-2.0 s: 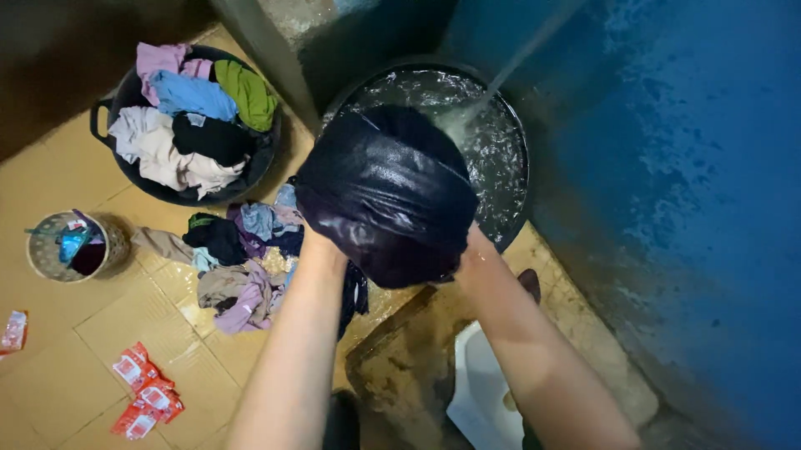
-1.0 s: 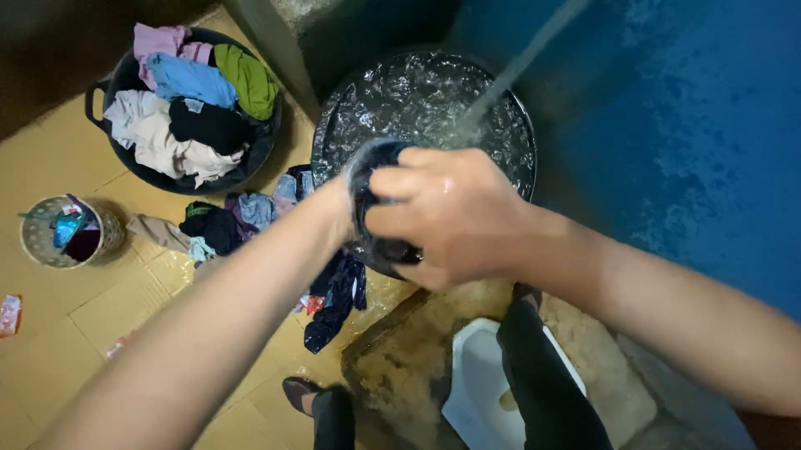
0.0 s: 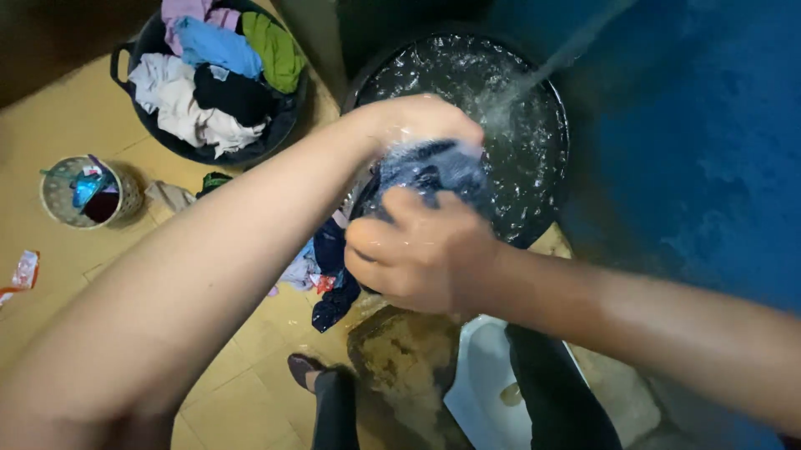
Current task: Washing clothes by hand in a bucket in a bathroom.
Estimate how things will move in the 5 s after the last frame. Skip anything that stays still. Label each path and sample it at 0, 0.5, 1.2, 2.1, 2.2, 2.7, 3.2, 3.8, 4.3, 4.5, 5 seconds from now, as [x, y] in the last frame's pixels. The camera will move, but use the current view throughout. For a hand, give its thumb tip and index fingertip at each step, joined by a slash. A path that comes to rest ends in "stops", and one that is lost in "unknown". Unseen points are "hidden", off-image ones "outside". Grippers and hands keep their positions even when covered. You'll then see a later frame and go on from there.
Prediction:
black and charcoal garment: [423, 175] [383, 228] [221, 70] stops
beige garment with blue-grey waistband: [170, 196] [170, 196] [170, 196] [170, 196] [170, 196] [270, 244] [292, 224] [290, 239] [285, 216] [324, 151] [557, 3]
lilac garment: [245, 261] [245, 261] [245, 261] [245, 261] [245, 261] [276, 270] [296, 267] stops
left hand: [469, 154]/[465, 161] [393, 209]/[394, 207] [98, 172]/[148, 171] [258, 281]/[263, 283] [263, 283]/[268, 285] [267, 278]/[262, 278] [290, 245]/[269, 226] [270, 258]/[272, 252] [244, 199]/[206, 209] [220, 155]/[218, 125] [451, 42]/outside
right hand: [384, 276]/[355, 255] [343, 300]/[319, 282] [283, 42]/[285, 80] [278, 265]/[253, 244] [280, 262]/[250, 239] [289, 239]/[283, 236] [298, 217]/[292, 208] [304, 219]/[306, 199] [391, 151]/[372, 144] [511, 55]/[467, 38] outside

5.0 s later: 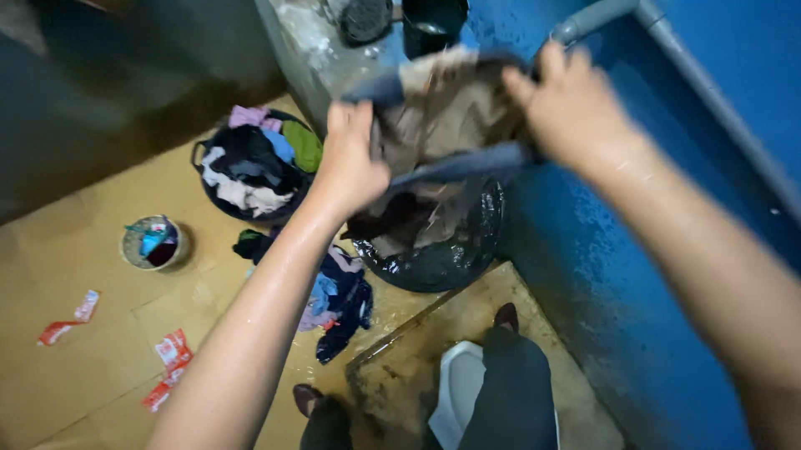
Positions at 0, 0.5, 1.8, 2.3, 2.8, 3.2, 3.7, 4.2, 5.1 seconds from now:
beige garment with blue-grey waistband: [438, 131] [400, 231] [410, 217] [462, 188] [412, 238] [365, 222] [361, 227] [379, 229] [318, 223]
left hand: [373, 151]/[372, 100] [373, 253]/[368, 235] [410, 226]/[378, 175] [405, 218]/[391, 197] [450, 275]/[463, 234] [303, 198]/[330, 189] [309, 194]/[339, 188] [346, 197]/[362, 184] [265, 242]/[281, 177]
right hand: [539, 108]/[509, 77] [430, 239]/[426, 217] [415, 190]/[415, 180] [526, 148]/[520, 150] [412, 228]/[416, 249] [407, 231]/[397, 248] [425, 212]/[398, 245] [402, 222]/[371, 234] [378, 204]/[347, 207]

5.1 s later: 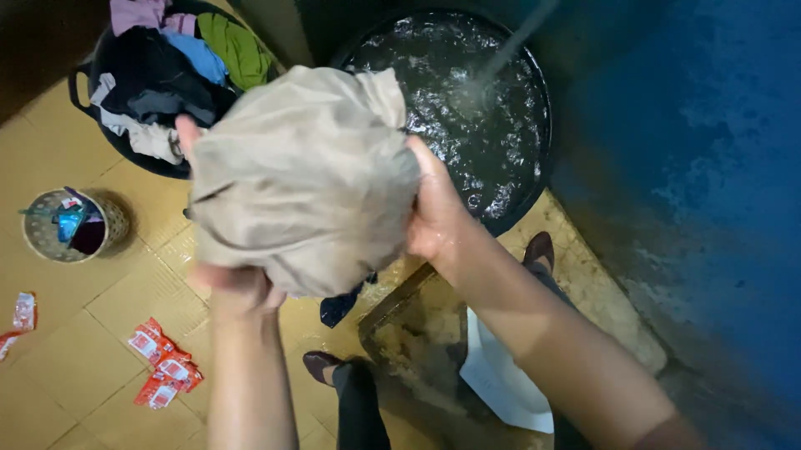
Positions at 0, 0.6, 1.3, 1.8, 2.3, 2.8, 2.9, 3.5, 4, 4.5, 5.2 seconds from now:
beige garment with blue-grey waistband: [304, 181] [292, 235] [346, 281] [212, 88] [182, 78] stops
navy underwear with blue-grey waistband: [297, 220] [297, 220] [297, 220] [297, 220] [297, 220] [297, 220] [292, 211] [301, 219] [258, 213] [194, 211] [362, 74]
light blue garment: [302, 249] [302, 249] [302, 249] [302, 249] [302, 249] [302, 249] [302, 249] [323, 241] [243, 262] stops
left hand: [196, 286]/[201, 114] [332, 173]/[345, 165] [353, 238]/[344, 243] [91, 195]/[141, 190] [184, 252]/[206, 249] [287, 266]/[298, 267] [301, 264]/[307, 266] [323, 255]/[321, 260] [305, 244]/[278, 231] [252, 202]/[240, 193] [321, 45]/[320, 71]
right hand: [400, 131]/[345, 143] [298, 352]/[272, 307] [309, 347]/[291, 344] [205, 39]/[186, 56] [272, 107]/[282, 124] [328, 206]/[327, 200] [332, 216]/[326, 208] [321, 212]/[325, 205] [284, 177]/[276, 178] [275, 225]/[269, 201] [471, 46]/[470, 41]

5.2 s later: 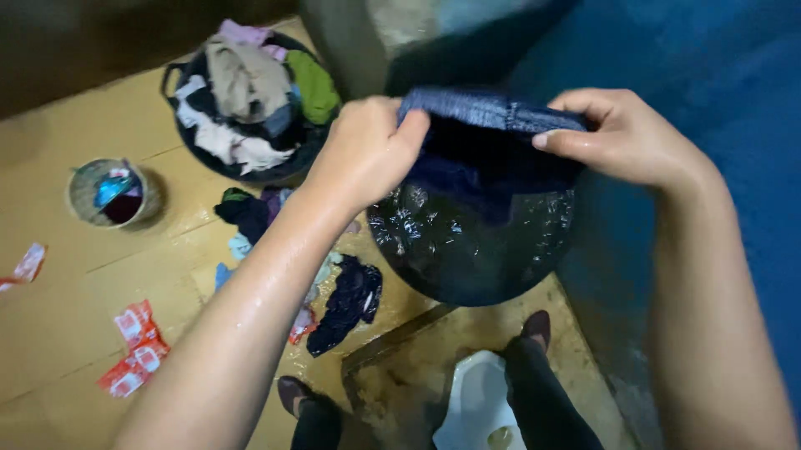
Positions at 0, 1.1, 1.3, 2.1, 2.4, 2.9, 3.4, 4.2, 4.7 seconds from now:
navy underwear with blue-grey waistband: [491, 148] [468, 206] [457, 222] [545, 168] [508, 193] [462, 174] [415, 179] [320, 214] [310, 173]
left hand: [422, 107]/[407, 126] [428, 232]/[433, 208] [415, 246]/[423, 222] [502, 200]/[488, 167] [529, 241]/[530, 179] [490, 164]/[457, 108] [393, 144]/[403, 152] [287, 201]/[304, 212] [271, 195]/[279, 202]
right hand: [542, 143]/[541, 138] [486, 220]/[474, 198] [475, 227]/[466, 212] [651, 176]/[643, 151] [506, 195]/[487, 189] [492, 146]/[443, 153] [430, 148]/[427, 149] [325, 188]/[320, 195] unknown

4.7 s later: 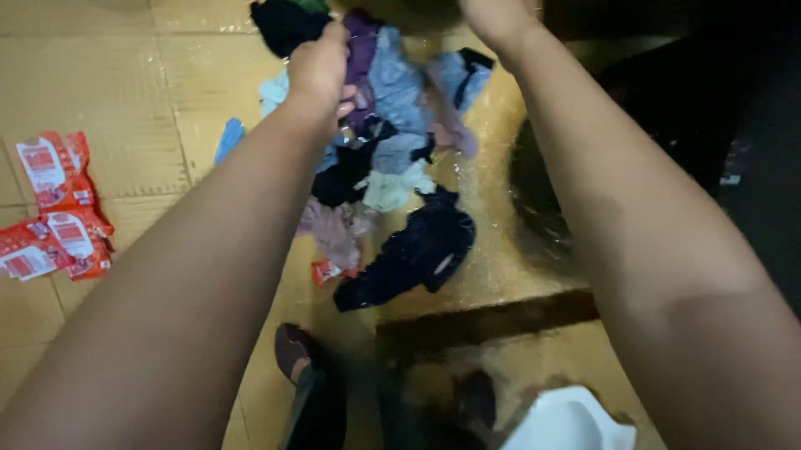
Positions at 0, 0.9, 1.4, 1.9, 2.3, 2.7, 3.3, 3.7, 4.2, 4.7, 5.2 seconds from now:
navy underwear with blue-grey waistband: [476, 19] outside stops
light blue garment: [232, 140] [232, 140] [262, 115] [267, 118] outside hidden outside outside outside outside outside
lilac garment: [328, 231] [303, 207] [239, 158] [234, 203] [293, 190] stops
left hand: [339, 24]/[347, 50] [305, 206]/[268, 185] [211, 131]/[195, 130] [178, 141]/[192, 138] outside unknown

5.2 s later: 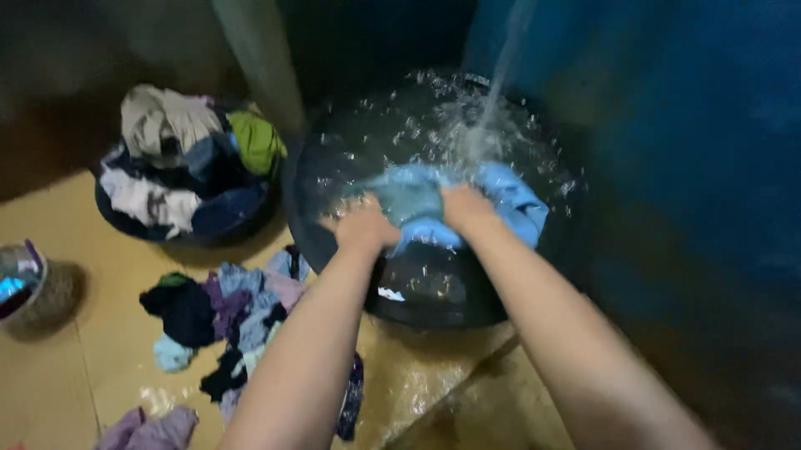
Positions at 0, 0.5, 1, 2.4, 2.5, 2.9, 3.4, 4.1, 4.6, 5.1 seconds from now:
light blue garment: [438, 206] [455, 228] [478, 145] [447, 184] [436, 187] [409, 235] [256, 256] [200, 282] stops
dark navy garment with white label: [350, 394] [350, 394] [350, 394] [350, 394] [350, 394] [350, 394] [350, 394] [350, 394] [333, 408] [256, 358]
left hand: [402, 233]/[364, 193] [381, 163]/[370, 154] [457, 175]/[432, 133] [452, 169]/[438, 131] [434, 146]/[421, 134] [398, 194]/[404, 196] [241, 222]/[270, 217] [212, 335]/[235, 329] [312, 422]/[290, 415] [294, 377]/[265, 355]
right hand: [447, 203]/[442, 192] [481, 162]/[473, 180] outside [458, 135]/[432, 143] [458, 138]/[436, 134] [402, 218]/[401, 217] [262, 217]/[257, 218] [275, 225]/[292, 235] [366, 385]/[347, 376] [273, 318]/[275, 306]

